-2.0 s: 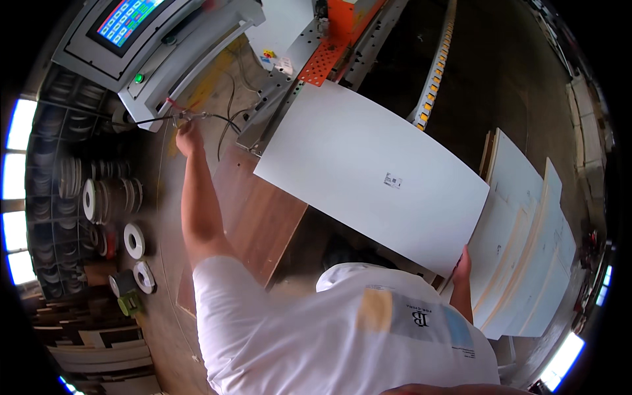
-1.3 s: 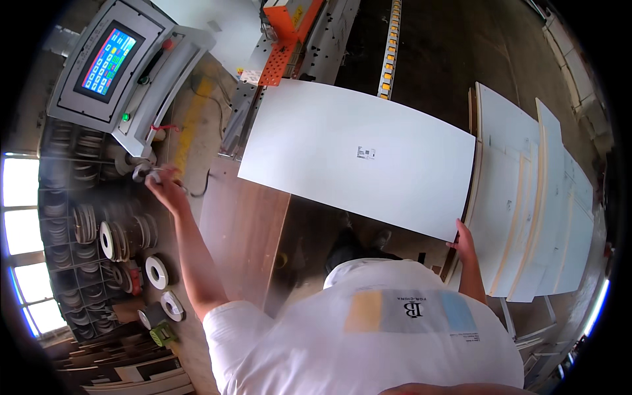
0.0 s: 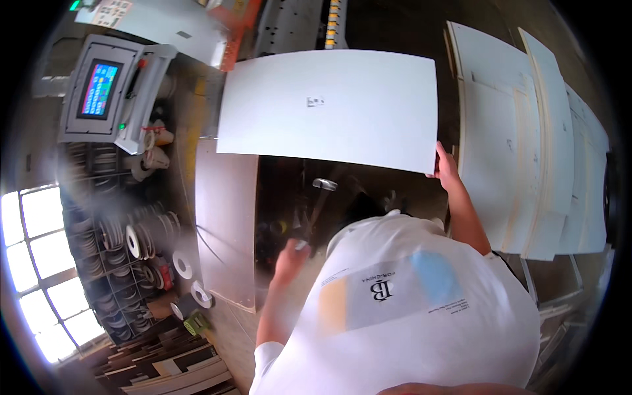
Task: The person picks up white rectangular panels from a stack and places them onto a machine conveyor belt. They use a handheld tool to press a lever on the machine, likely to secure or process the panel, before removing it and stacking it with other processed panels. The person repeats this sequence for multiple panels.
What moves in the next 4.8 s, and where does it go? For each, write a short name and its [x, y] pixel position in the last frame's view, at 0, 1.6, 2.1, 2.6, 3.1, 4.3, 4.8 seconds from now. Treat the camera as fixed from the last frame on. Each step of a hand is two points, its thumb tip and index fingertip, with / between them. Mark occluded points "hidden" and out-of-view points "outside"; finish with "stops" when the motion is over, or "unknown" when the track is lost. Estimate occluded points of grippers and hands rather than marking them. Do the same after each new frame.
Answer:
wide white panel: [328, 107] [219, 81] outside outside hidden hidden hidden
long-nozzle air blow gun: [306, 229] [270, 155] [269, 113] [308, 90] [407, 161] [459, 172] [442, 161]
left hand: [307, 248]/[299, 243] [289, 164]/[288, 158] [288, 119]/[285, 115] [313, 104]/[305, 104] [347, 171]/[341, 164] [431, 176]/[419, 169] [437, 176]/[430, 183]
right hand: [440, 143]/[428, 153] [422, 143]/[415, 147] [417, 104]/[413, 112] [433, 73]/[423, 77] [483, 200]/[478, 196] [544, 209]/[542, 222] [580, 198]/[575, 192]

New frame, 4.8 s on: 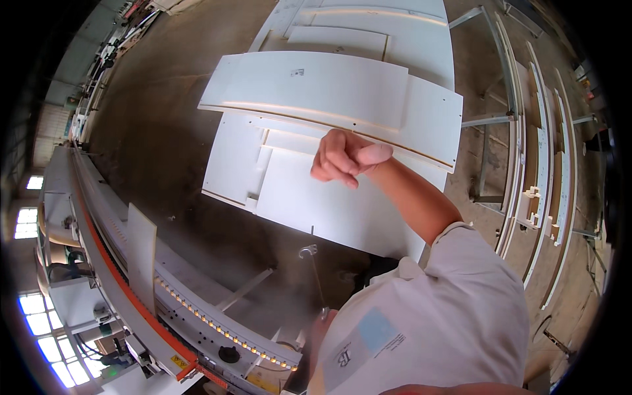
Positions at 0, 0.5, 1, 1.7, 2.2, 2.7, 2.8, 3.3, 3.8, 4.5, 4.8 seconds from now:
narrow white panel: [309, 84] [309, 84] [311, 84] [316, 101] [377, 165] [377, 181] [359, 195] [283, 296] [263, 323] [259, 337] [253, 344]
long-nozzle air blow gun: [322, 298] [324, 296] [331, 299] [327, 282] [321, 206] [343, 203] [331, 221] [288, 326] [286, 390] outside outside
left hand: [333, 312]/[339, 315] [337, 310]/[341, 313] [342, 315]/[342, 316] [335, 293]/[332, 303] [337, 216]/[345, 218] [355, 216]/[363, 217] [344, 235]/[352, 233] [302, 327]/[308, 320] [292, 387]/[301, 385] outside [308, 394]/[318, 392]
right hand: [368, 165]/[362, 167] [345, 188]/[351, 188] [392, 118]/[402, 117] [346, 161]/[350, 162] [453, 223]/[443, 220] [475, 222]/[464, 221] [468, 214]/[457, 213] [356, 220]/[353, 223] [271, 267]/[281, 261] [277, 276]/[288, 273] [266, 281]/[277, 281]

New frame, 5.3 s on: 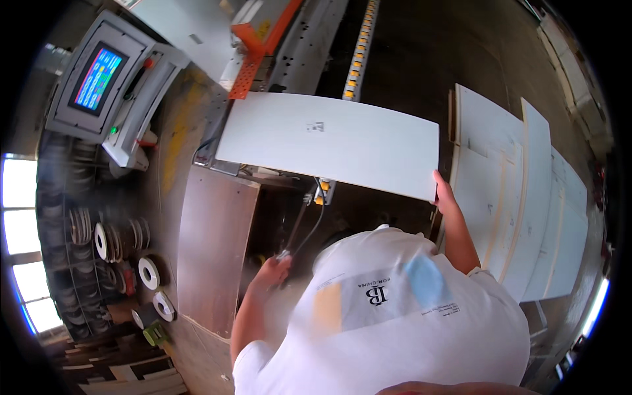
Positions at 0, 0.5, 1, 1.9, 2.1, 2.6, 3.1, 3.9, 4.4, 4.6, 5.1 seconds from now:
narrow white panel: [331, 138] [308, 145] [313, 139] [260, 63] [277, 17] [342, 42] [591, 203] stops
long grooved white panel with holes: [533, 196] [533, 196] [533, 196] [533, 196] [533, 196] [533, 196] [533, 196] [533, 196] [512, 204] [513, 205] [496, 233]
long-nozzle air blow gun: [289, 245] [120, 282] [63, 277] [281, 173] [286, 146] [311, 115] [346, 220] [429, 240] [460, 235] [467, 213] [474, 220]
left hand: [287, 255]/[284, 270] [125, 301]/[118, 293] [70, 277]/[67, 261] [300, 179]/[299, 171] [303, 153]/[302, 145] [318, 125]/[315, 133] [334, 228]/[326, 225] [421, 254]/[408, 244] [454, 248]/[444, 246] [460, 229]/[452, 233] [469, 233]/[463, 237]
right hand: [435, 171]/[427, 180] [426, 173]/[418, 176] [434, 166]/[423, 171] [414, 177]/[405, 178] [419, 154]/[413, 158] [425, 115]/[420, 119] [464, 189]/[456, 188] [473, 298]/[468, 290] [484, 298]/[480, 297] [485, 294]/[480, 294] [438, 322]/[434, 321]

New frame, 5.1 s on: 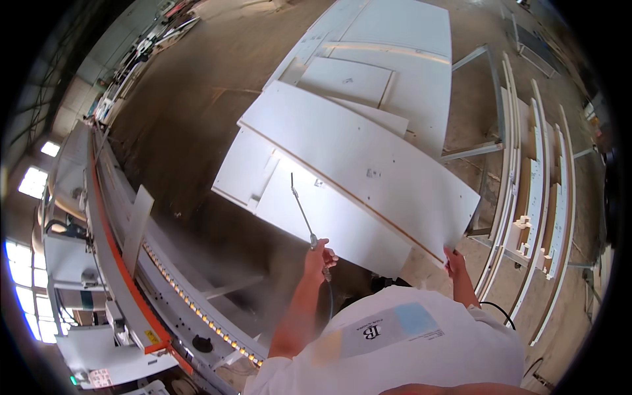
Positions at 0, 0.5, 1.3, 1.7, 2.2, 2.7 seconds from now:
long grooved white panel with holes: [357, 163] [400, 205] [327, 248] [286, 304] [269, 300] [270, 272]
long-nozzle air blow gun: [310, 231] [333, 210] [281, 304] [281, 349] [260, 370] outside
left hand: [322, 241]/[329, 243] [337, 216]/[346, 217] [294, 303]/[298, 301] [293, 347]/[298, 342] [271, 370]/[277, 366] outside
right hand: [446, 248]/[445, 250] [487, 287]/[475, 297] [470, 237]/[465, 247] [416, 209]/[410, 213] [366, 170]/[374, 172] [330, 158]/[344, 158]

